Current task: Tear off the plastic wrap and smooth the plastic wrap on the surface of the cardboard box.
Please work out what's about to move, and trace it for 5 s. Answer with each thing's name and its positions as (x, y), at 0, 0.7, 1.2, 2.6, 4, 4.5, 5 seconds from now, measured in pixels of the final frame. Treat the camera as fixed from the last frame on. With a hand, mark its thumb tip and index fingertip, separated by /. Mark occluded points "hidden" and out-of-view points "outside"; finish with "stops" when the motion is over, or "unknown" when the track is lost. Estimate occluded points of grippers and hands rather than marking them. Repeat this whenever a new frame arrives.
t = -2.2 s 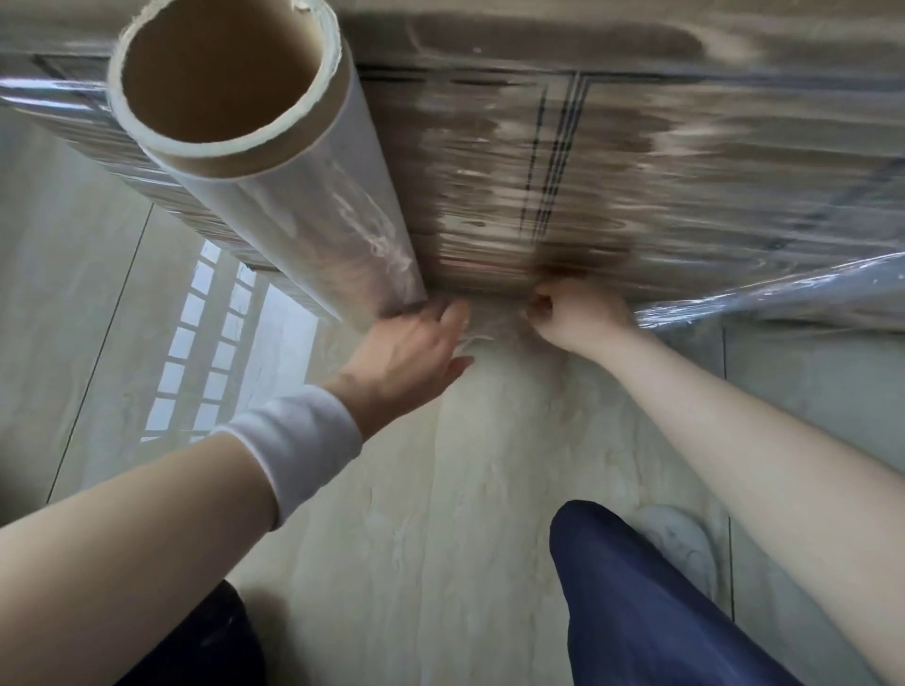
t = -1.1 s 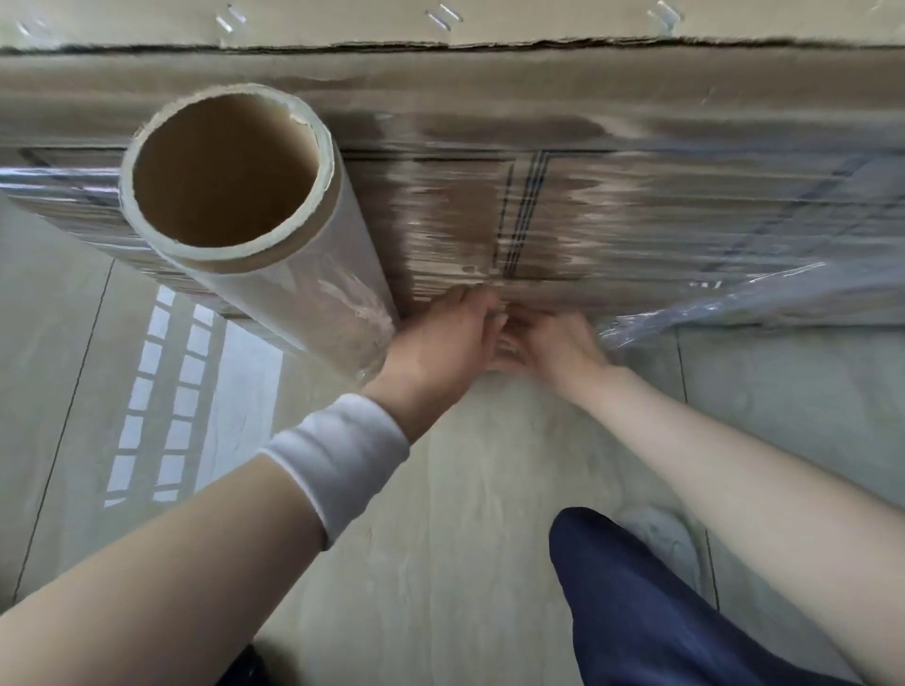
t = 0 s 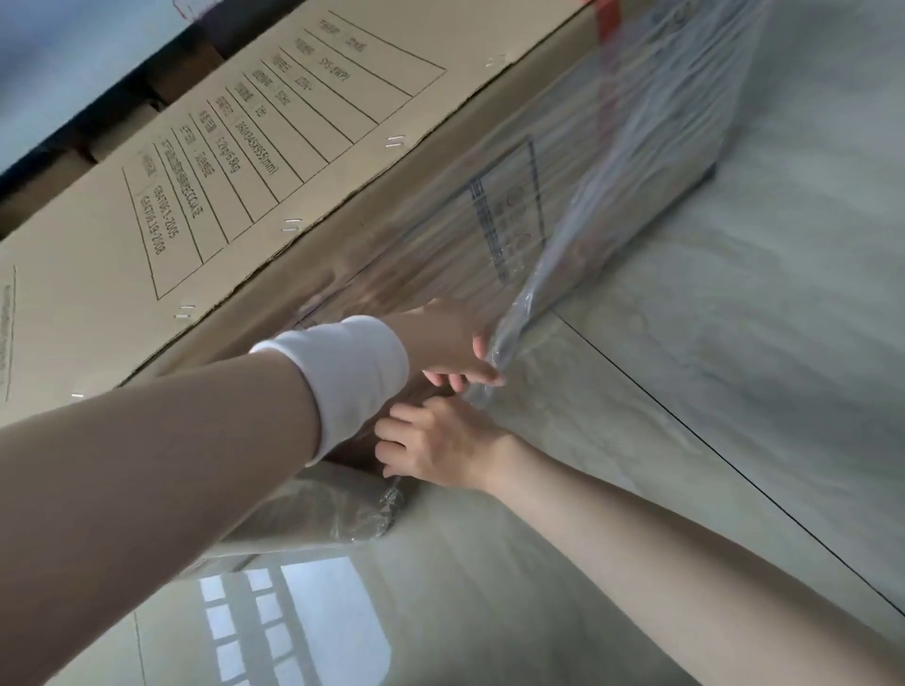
clear plastic wrap sheet: (498, 354) (447, 375) (402, 352) (410, 341) (415, 346) (438, 331) (455, 320)
left hand: (501, 377)/(481, 377) (412, 339)/(418, 328) (362, 275)/(372, 286) (385, 254)/(364, 249) (440, 245)/(430, 242) unknown
right hand: (386, 470)/(399, 450) (444, 410)/(444, 415) (449, 451)/(448, 458) (459, 458)/(448, 460) unknown

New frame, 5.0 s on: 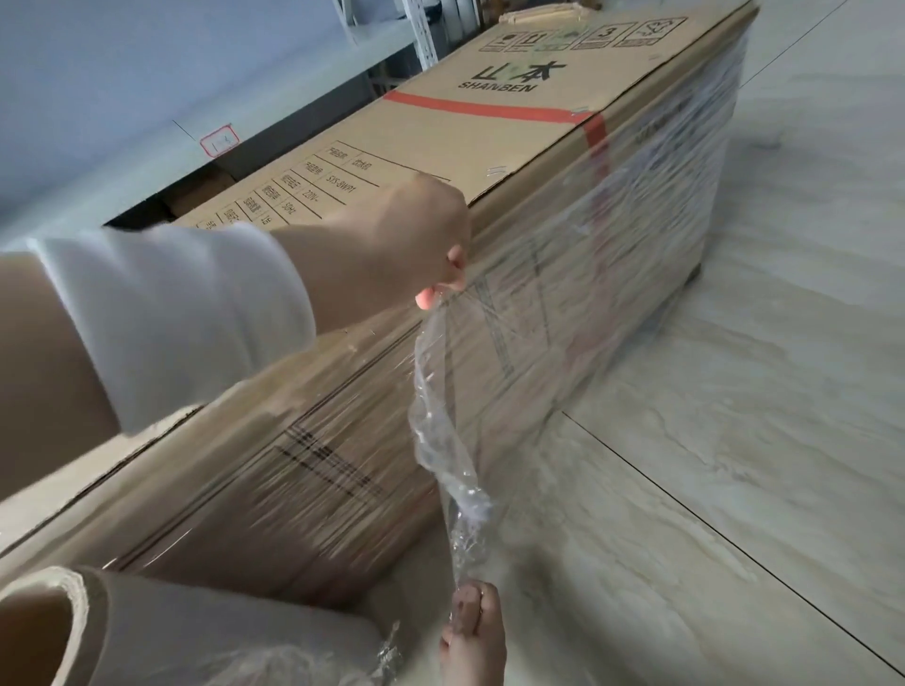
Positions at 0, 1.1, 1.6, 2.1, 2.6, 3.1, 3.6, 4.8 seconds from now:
clear plastic wrap sheet: (467, 424) (389, 435) (367, 419) (345, 419) (355, 417) (376, 421) (392, 424) (409, 409)
right hand: (467, 594)/(455, 603) (434, 561)/(420, 574) (412, 527)/(403, 525) (413, 526)/(409, 542) (463, 538)/(425, 555) unknown

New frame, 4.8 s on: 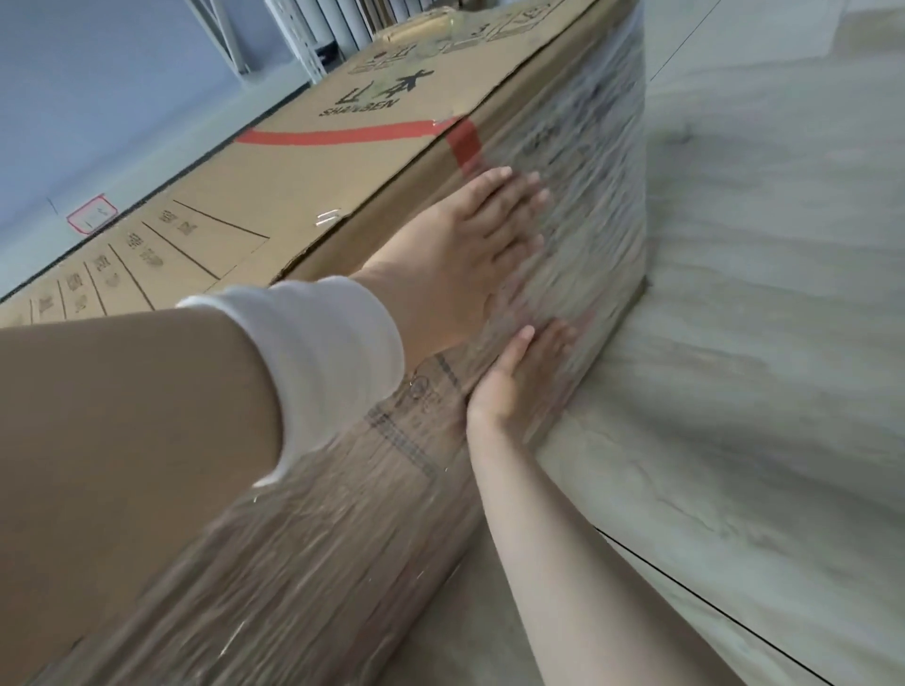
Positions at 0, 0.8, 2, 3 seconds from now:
clear plastic wrap sheet: (290, 580) (273, 621) (194, 671) (178, 659)
left hand: (517, 290)/(559, 221) (394, 500)/(454, 430) outside/(280, 554) (397, 382)/(456, 307)
right hand: (526, 328)/(557, 326) (414, 510)/(461, 489) (317, 638)/(397, 583) (456, 340)/(511, 317)

